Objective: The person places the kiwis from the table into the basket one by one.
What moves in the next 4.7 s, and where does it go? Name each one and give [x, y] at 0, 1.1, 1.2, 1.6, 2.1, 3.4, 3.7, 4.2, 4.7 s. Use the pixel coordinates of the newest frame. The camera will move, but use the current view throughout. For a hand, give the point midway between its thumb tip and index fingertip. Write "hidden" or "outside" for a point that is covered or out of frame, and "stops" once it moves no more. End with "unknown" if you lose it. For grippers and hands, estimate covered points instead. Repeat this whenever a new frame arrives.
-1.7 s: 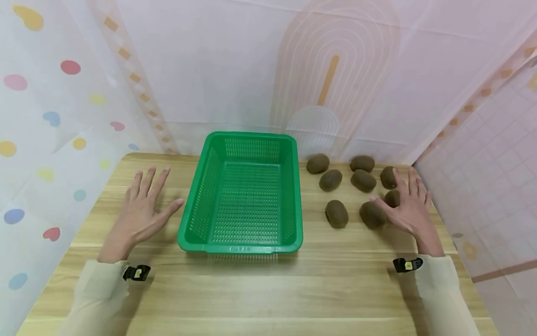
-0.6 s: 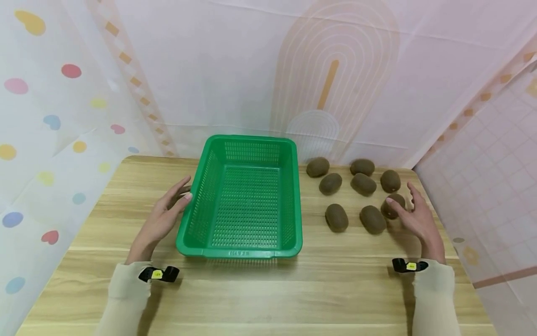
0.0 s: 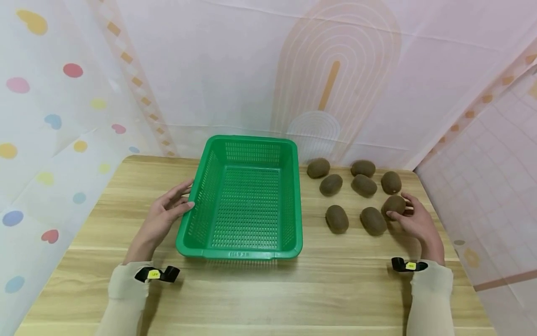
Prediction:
brown kiwi: [394, 207] [395, 207] [396, 206] [401, 201] [397, 194] [365, 186] [356, 183] [339, 180] [319, 177]
right hand: [382, 200] [382, 202] [383, 201] [387, 197] [385, 191] [352, 185] [344, 182] [328, 179] [308, 176]

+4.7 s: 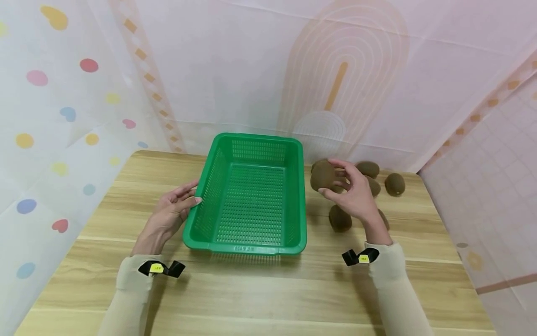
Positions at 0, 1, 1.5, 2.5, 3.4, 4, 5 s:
brown kiwi: [323, 176] [290, 180] [245, 172] stops
right hand: [312, 175] [278, 180] [283, 180] [321, 180] [349, 189] [356, 204] [357, 208]

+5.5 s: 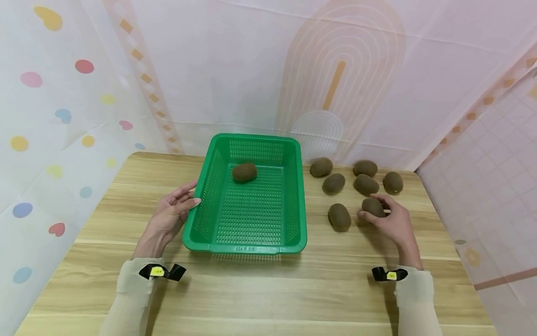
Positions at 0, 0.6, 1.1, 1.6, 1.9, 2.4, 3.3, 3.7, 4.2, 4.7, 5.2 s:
brown kiwi: [373, 210] [364, 204] [355, 201] [341, 196] [332, 193] [319, 183] [292, 183] [272, 215] stops
right hand: [353, 203] [343, 197] [334, 194] [321, 191] [312, 187] [299, 178] [271, 179] [270, 181] [283, 181] [298, 183] [310, 193]

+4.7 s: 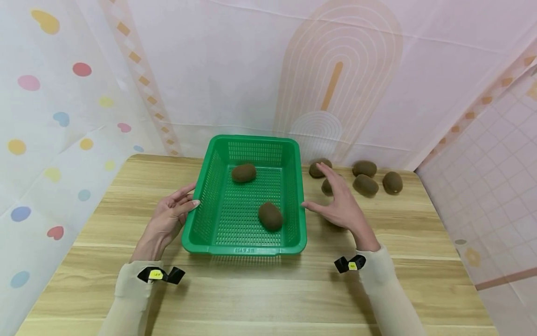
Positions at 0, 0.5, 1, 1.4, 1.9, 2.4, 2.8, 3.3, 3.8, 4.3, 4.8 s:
brown kiwi: [338, 218] [338, 218] [338, 218] [339, 217] [339, 215] [340, 211] [339, 205] [333, 195] [327, 188] [318, 181] [306, 175]
right hand: [297, 183] [309, 194] [319, 206] [324, 212] [324, 210] [324, 206] [323, 201] [318, 193] [311, 185] [301, 178] [289, 172]

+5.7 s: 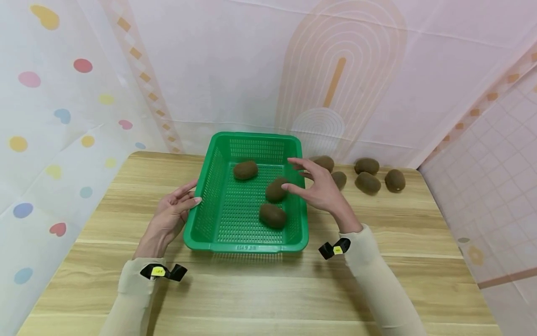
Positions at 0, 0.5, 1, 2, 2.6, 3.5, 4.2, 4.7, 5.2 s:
brown kiwi: [338, 179] [338, 179] [338, 179] [338, 179] [335, 182] [334, 182] [331, 178] [326, 174] [318, 171]
right hand: [273, 172] [283, 171] [295, 169] [313, 172] [320, 178] [319, 178] [315, 175] [309, 171] [302, 168]

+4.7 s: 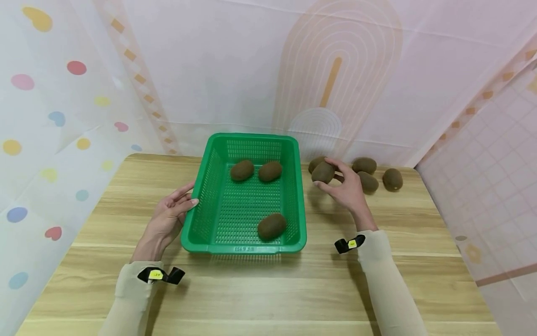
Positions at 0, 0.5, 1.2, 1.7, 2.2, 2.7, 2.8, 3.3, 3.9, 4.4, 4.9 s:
brown kiwi: [323, 174] [315, 171] [302, 174] [295, 176] [227, 177] stops
right hand: [307, 171] [299, 168] [285, 172] [277, 174] [275, 178] [282, 171] [283, 170] [294, 163] [306, 159] stops

